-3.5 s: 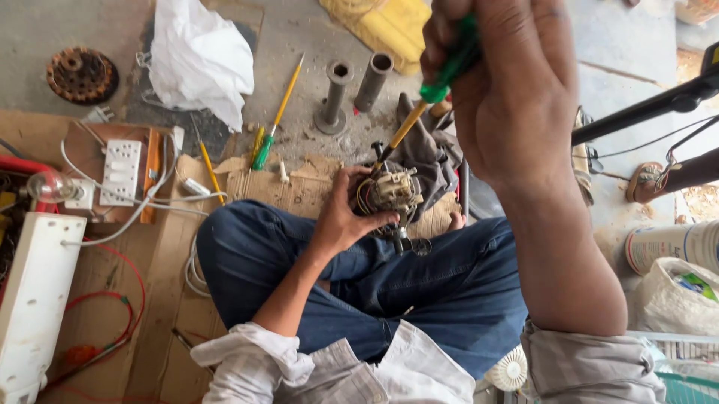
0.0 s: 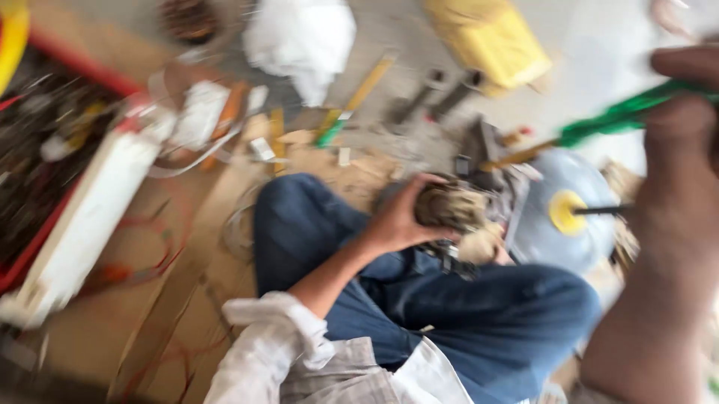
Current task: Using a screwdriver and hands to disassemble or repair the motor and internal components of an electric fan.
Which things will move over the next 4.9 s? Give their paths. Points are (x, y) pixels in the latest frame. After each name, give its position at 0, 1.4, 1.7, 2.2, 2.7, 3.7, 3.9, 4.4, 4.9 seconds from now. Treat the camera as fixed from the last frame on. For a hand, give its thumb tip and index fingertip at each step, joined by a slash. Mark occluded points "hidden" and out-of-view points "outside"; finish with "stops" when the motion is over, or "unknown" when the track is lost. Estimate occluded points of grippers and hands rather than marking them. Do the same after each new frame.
long screwdriver with green handle and yellow shaft: (575, 135) (567, 140) (590, 140) (599, 148) (578, 138) (570, 144) (564, 141) (570, 138) (589, 131)
left hand: (456, 241)/(447, 187) (454, 238)/(443, 184) (454, 239)/(443, 183) (454, 240)/(444, 184) (456, 241)/(444, 185) (455, 240)/(447, 184) (455, 240)/(447, 184) (453, 239)/(445, 183) (444, 230)/(442, 181)
right hand: (690, 104)/(678, 88) (578, 123)/(646, 65) (687, 116)/(670, 75) (675, 106)/(667, 83) (663, 129)/(648, 89) (608, 141)/(666, 84) (620, 136)/(672, 95) (613, 127)/(709, 83) (563, 147)/(698, 90)

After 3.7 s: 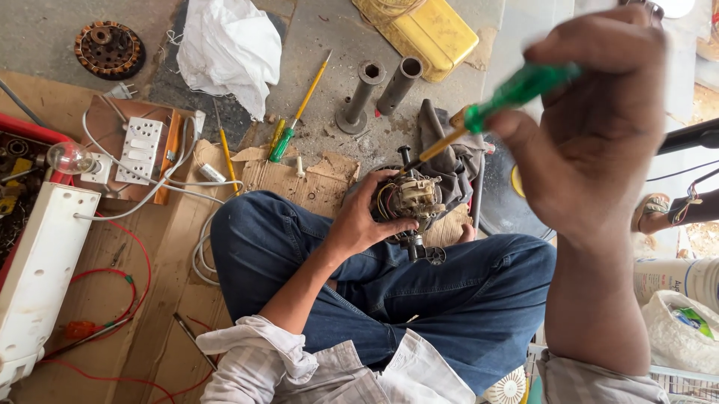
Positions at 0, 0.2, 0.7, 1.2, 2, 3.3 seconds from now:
long screwdriver with green handle and yellow shaft: (476, 119) (472, 116) (478, 112) (498, 102) (485, 137) (511, 132)
left hand: (417, 228)/(398, 173) (417, 227)/(399, 173) (415, 227)/(397, 173) (406, 219)/(395, 171) (428, 185)/(411, 155) (393, 178)/(402, 166)
right hand: (508, 110)/(549, 43) (521, 103)/(560, 53) (514, 95)/(590, 35) (480, 121)/(585, 44) (431, 156)/(434, 130) (485, 154)/(532, 100)

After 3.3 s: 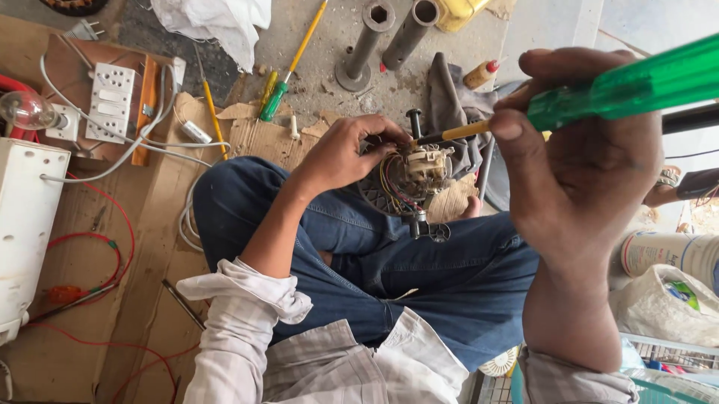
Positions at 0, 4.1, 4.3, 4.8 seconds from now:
long screwdriver with green handle and yellow shaft: (545, 112) (631, 248) (598, 257) (563, 273)
right hand: (509, 137)/(577, 73) (606, 240)/(618, 225) (565, 240)/(589, 224) (531, 248)/(602, 254)

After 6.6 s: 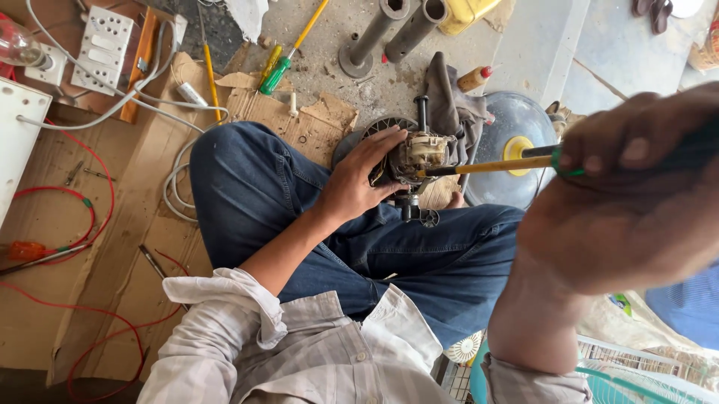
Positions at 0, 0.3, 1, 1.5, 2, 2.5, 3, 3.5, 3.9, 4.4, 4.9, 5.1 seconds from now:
long screwdriver with green handle and yellow shaft: (562, 160) (521, 174) (569, 132) (573, 162) (544, 190) (536, 204) (576, 138) (522, 195) (549, 190) (547, 172) (532, 155) (532, 177)
left hand: (406, 192)/(402, 133) (404, 190)/(399, 131) (390, 180)/(387, 167) (392, 179)/(391, 170) (398, 183)/(394, 174) (400, 183)/(393, 173) (395, 188)/(392, 174) (393, 184)/(388, 172) stops
right hand: (707, 171)/(654, 152) outside/(647, 160) outside/(716, 114) outside/(701, 110) (630, 207)/(672, 152) (623, 227)/(667, 190) (650, 148)/(711, 101) (698, 151)/(644, 191) (715, 131)/(650, 170) outside/(680, 179) outside/(662, 171) (705, 113)/(644, 175)

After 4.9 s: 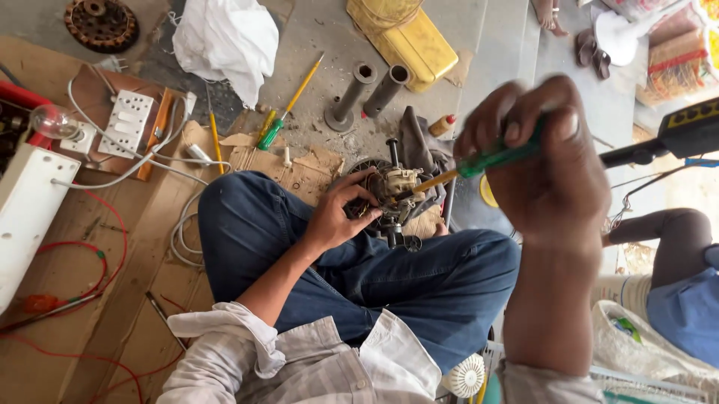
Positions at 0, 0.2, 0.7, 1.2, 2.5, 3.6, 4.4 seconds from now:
long screwdriver with green handle and yellow shaft: (469, 167) (472, 183) (474, 187) (473, 155) (487, 183) (469, 186) (473, 188)
left hand: (379, 216)/(372, 207) (378, 220)/(372, 212) (378, 220)/(371, 211) (377, 219)/(370, 211) (377, 219)/(369, 210) (378, 222)/(369, 210) (389, 219)/(386, 184)
right hand: (582, 119)/(560, 166) (570, 122)/(548, 170) (588, 131)/(559, 179) (565, 135)/(537, 183) (555, 165)/(546, 128) (538, 179)/(520, 151) (523, 192)/(510, 152)

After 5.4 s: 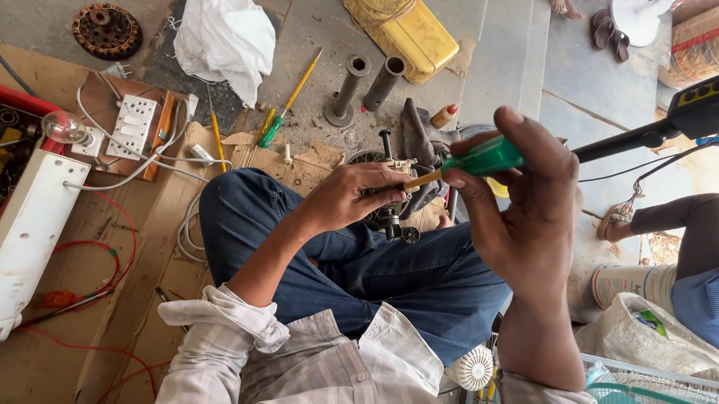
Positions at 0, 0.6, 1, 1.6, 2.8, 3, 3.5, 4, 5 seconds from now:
long screwdriver with green handle and yellow shaft: (454, 168) (459, 166) (456, 160) (443, 153) (460, 153) (461, 152) (450, 155) (439, 155) (440, 145)
right hand: (449, 174)/(510, 115) (430, 166)/(511, 117) (430, 161)/(508, 112) (474, 139)/(491, 94) (449, 153)/(523, 97) (444, 156)/(527, 102) (440, 165)/(514, 94) (493, 152)/(495, 105) (480, 141)/(498, 89)

